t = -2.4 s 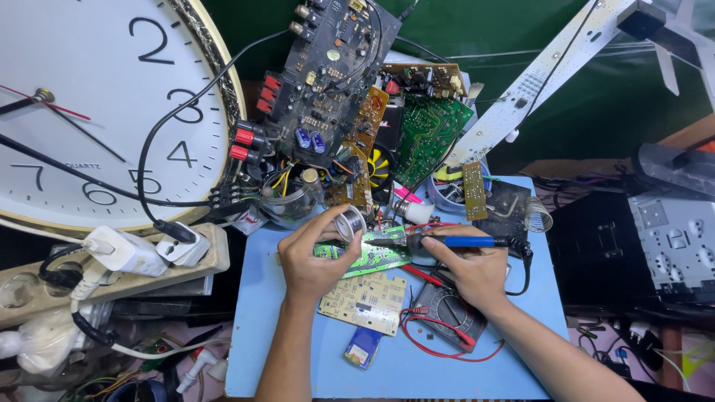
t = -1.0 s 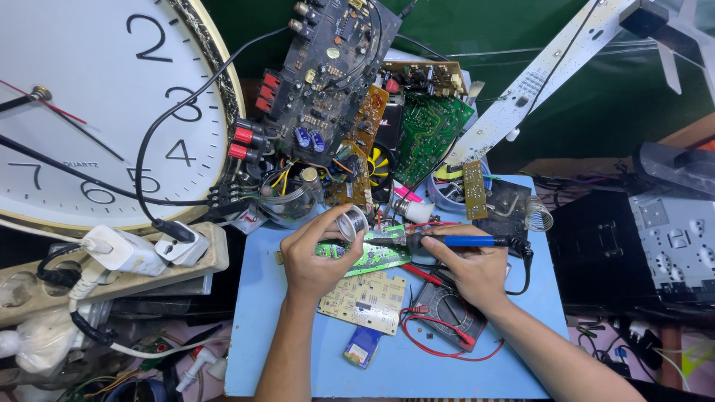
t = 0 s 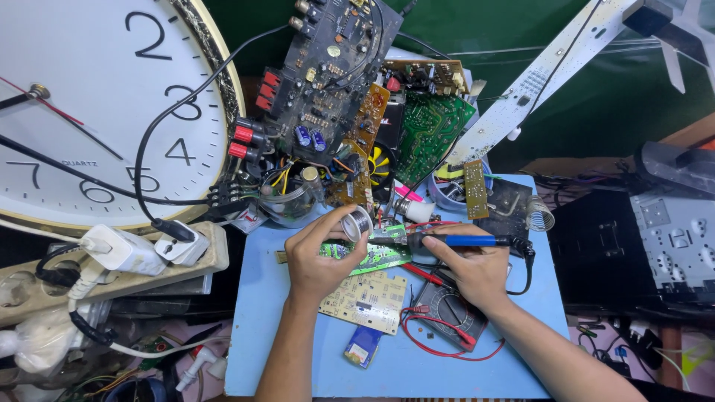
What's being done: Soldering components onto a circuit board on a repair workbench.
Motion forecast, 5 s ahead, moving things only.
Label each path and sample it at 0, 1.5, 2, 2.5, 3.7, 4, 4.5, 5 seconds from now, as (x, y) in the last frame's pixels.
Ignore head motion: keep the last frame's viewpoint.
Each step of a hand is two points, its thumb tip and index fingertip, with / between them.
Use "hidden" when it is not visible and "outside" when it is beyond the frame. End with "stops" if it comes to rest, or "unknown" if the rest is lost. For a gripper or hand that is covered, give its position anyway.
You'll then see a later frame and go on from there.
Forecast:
blue soldering iron: (448, 240) (446, 242) (447, 242) (446, 247) (444, 257) (442, 260) (441, 271) (441, 263)
right hand: (425, 240)/(436, 234) (423, 241)/(436, 235) (423, 243)/(437, 234) (418, 250)/(433, 242) (417, 256)/(430, 254) (413, 258)/(425, 254) (408, 263)/(419, 262) (411, 262)/(423, 257)

